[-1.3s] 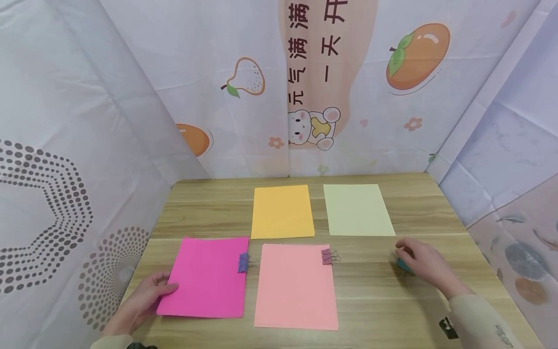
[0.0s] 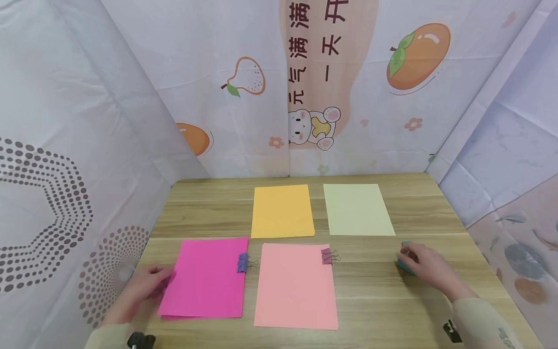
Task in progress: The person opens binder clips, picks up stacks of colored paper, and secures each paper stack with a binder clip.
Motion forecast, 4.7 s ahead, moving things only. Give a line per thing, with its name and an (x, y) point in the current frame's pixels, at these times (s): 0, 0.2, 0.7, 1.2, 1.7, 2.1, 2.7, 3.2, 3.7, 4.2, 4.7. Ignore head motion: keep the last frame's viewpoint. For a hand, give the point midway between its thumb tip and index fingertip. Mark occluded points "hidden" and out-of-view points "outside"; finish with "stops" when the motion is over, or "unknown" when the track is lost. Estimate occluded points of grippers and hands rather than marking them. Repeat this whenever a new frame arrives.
teal binder clip: (403, 265) (403, 265) (403, 264) (402, 264) (403, 263) (403, 262) (405, 262) (405, 264) (404, 264) (399, 262) (388, 258)
left hand: (166, 276) (169, 271) (185, 263) (202, 255) (216, 252) (223, 247) stops
right hand: (401, 259) (402, 261) (401, 266) (403, 270) (405, 272) (407, 270) (409, 266) (411, 263) (410, 264) (404, 262) (396, 262)

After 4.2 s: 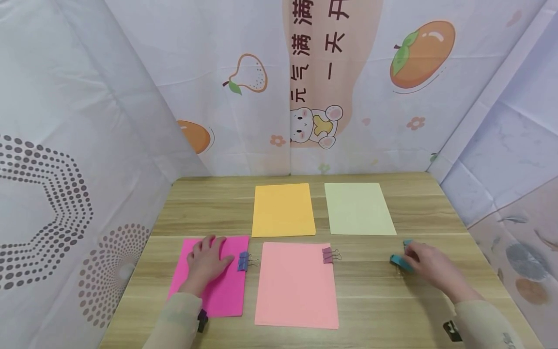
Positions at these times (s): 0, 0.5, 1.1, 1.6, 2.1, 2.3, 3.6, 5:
teal binder clip: (400, 262) (389, 257) (374, 254) (381, 249) (383, 253) (385, 252) (381, 254) (381, 254)
right hand: (406, 262) (398, 262) (385, 262) (389, 264) (396, 263) (398, 262) (391, 262) (390, 268)

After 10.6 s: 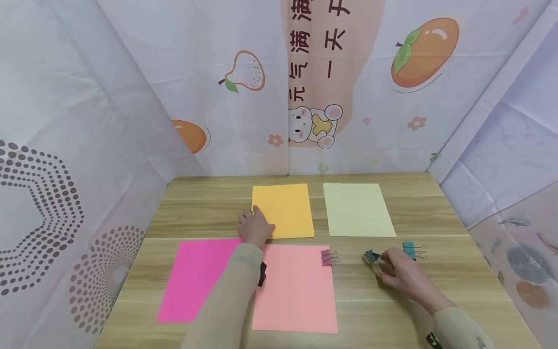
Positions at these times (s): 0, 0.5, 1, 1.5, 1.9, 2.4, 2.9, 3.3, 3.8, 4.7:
teal binder clip: (371, 257) (372, 258) (373, 257) (374, 258) (375, 260) (373, 261) (374, 262) (372, 259) (368, 255) (358, 242)
left hand: (261, 217) (260, 215) (261, 217) (263, 225) (261, 227) (248, 221) (244, 223) stops
right hand: (382, 270) (382, 270) (383, 271) (384, 272) (385, 273) (384, 274) (384, 275) (382, 273) (379, 268) (369, 255)

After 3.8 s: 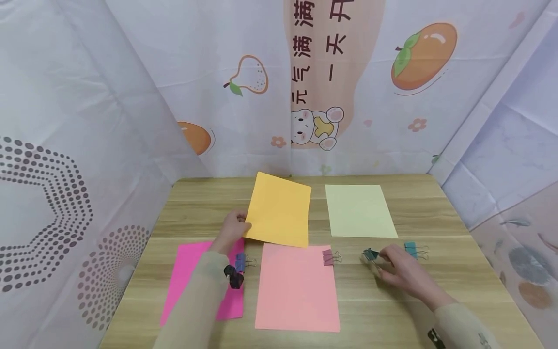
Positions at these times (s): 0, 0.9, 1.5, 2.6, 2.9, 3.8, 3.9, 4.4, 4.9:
yellow-orange paper stack: (278, 210) (283, 207) (294, 217) (305, 229) (305, 229) (307, 232) (308, 232) stops
teal binder clip: (370, 255) (359, 242) (351, 239) (346, 242) (347, 243) (348, 241) (348, 241) (345, 244) (344, 245)
left hand: (245, 224) (249, 225) (258, 231) (266, 234) (265, 235) (268, 235) stops
right hand: (381, 268) (370, 254) (362, 252) (358, 256) (358, 258) (359, 256) (358, 256) (355, 257) (354, 258)

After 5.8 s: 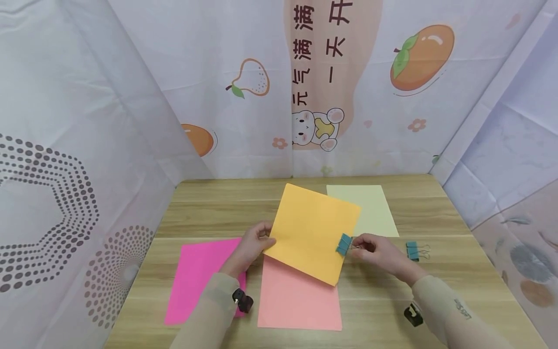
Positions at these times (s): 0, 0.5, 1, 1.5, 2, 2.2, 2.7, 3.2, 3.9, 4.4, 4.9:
yellow-orange paper stack: (312, 233) (309, 231) (307, 229) (304, 223) (298, 216) (295, 214) (290, 211) stops
teal binder clip: (344, 244) (341, 240) (339, 238) (337, 231) (330, 220) (327, 218) (319, 213) (316, 209) (313, 205) stops
left hand: (274, 238) (271, 237) (270, 236) (267, 234) (264, 231) (263, 229) (259, 226) (259, 220) (256, 217) (263, 227) (280, 244)
right hand: (352, 252) (350, 246) (349, 243) (352, 238) (359, 239) (365, 239) (378, 242) (383, 242) (392, 244) (404, 242) (411, 243)

